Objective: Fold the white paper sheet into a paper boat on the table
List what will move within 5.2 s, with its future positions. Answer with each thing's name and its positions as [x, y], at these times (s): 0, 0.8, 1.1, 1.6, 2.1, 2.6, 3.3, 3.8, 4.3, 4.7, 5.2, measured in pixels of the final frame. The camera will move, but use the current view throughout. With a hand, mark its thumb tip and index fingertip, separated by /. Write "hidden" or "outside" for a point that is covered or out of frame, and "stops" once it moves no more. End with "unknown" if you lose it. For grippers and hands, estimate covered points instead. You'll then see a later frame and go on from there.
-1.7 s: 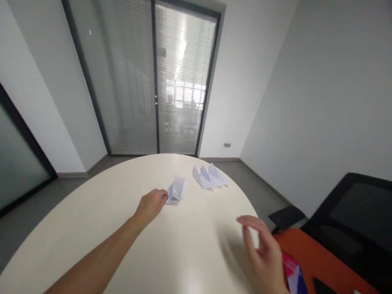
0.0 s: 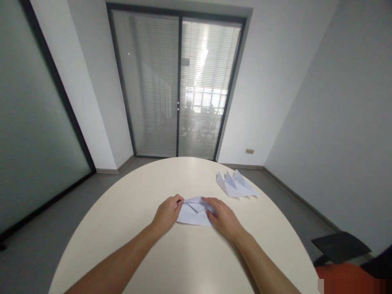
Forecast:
white paper boat sheet: [195, 212] [195, 208] [197, 210] [203, 209] [196, 211] [193, 209] [200, 192] [203, 200] [194, 221] [183, 204] [175, 213]
white paper boat sheet: [225, 186] [225, 186] [225, 186] [225, 186] [225, 186] [225, 186] [225, 186] [225, 186] [225, 186] [221, 181] [185, 197]
left hand: [183, 201]/[185, 203] [177, 196]/[182, 197] [185, 209]/[184, 196] [184, 199]/[180, 204] [178, 188]/[177, 192] [176, 184]/[174, 187] [190, 202]/[185, 189] [182, 206]/[183, 206] [190, 233]/[198, 210] [187, 213]/[187, 200] [185, 198]/[178, 186]
right hand: [211, 212]/[202, 199] [210, 207]/[208, 210] [213, 198]/[214, 200] [222, 191]/[224, 183] [209, 195]/[208, 191] [207, 200]/[204, 197] [217, 188]/[212, 186] [226, 182]/[224, 180] [216, 193]/[217, 179] [225, 192]/[222, 190] [196, 214]/[185, 209]

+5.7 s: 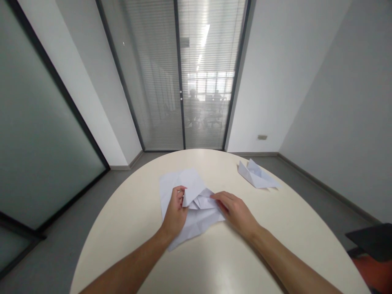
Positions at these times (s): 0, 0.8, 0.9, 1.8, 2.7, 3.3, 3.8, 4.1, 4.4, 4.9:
white paper boat sheet: [200, 199] [201, 203] [200, 203] [195, 207] [194, 208] [197, 204] [195, 202] [195, 202] [197, 203] [201, 211]
left hand: [193, 204]/[187, 189] [180, 188]/[184, 191] [179, 188]/[185, 190] [178, 191]/[184, 189] [183, 189]/[189, 190] [185, 193]/[190, 189] [179, 189]/[185, 186] stops
right hand: [218, 202]/[209, 198] [225, 199]/[217, 193] [221, 204]/[214, 195] [213, 215]/[204, 209] [213, 219]/[209, 223] [216, 221]/[210, 222] [220, 205]/[212, 204] [220, 205]/[211, 197] [222, 203]/[214, 200] [224, 198]/[223, 200]

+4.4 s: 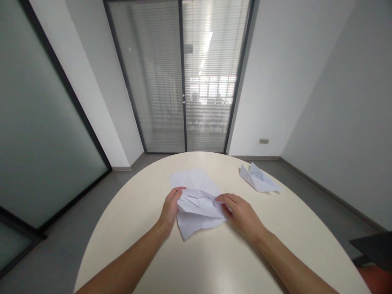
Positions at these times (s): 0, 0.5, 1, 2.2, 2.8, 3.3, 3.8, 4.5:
white paper boat sheet: [200, 203] [205, 210] [215, 212] [205, 206] [211, 201] [208, 194] [221, 203] [202, 203]
left hand: [183, 192]/[186, 190] [184, 190]/[186, 192] [202, 220]/[202, 203] [184, 191]/[187, 188] [191, 194]/[193, 190] [184, 188]/[187, 184] [193, 196]/[198, 196] [168, 180]/[178, 176]
right hand: [224, 205]/[216, 202] [226, 200]/[225, 202] [236, 187]/[237, 188] [220, 216]/[214, 207] [232, 196]/[225, 194] [228, 199]/[223, 199] [235, 196]/[229, 188] [227, 199]/[223, 192]

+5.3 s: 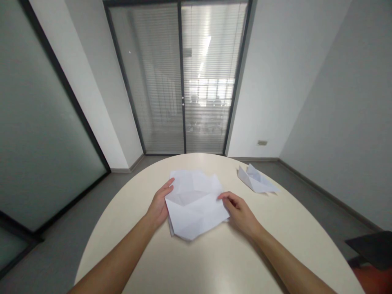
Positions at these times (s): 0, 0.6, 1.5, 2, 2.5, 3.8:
white paper boat sheet: [196, 204] [195, 199] [195, 197] [192, 182] stops
white paper boat sheet: [249, 180] [249, 180] [251, 179] [200, 204] [199, 204] [197, 202]
left hand: [175, 187]/[174, 178] [187, 197]/[185, 185] [199, 227]/[204, 212] [193, 199]/[190, 187] [195, 203]/[191, 193] [186, 194]/[183, 186]
right hand: [223, 198]/[218, 200] [215, 212]/[211, 201] [257, 191]/[258, 181] [212, 222]/[201, 223] [214, 210]/[207, 205] [218, 204]/[215, 205]

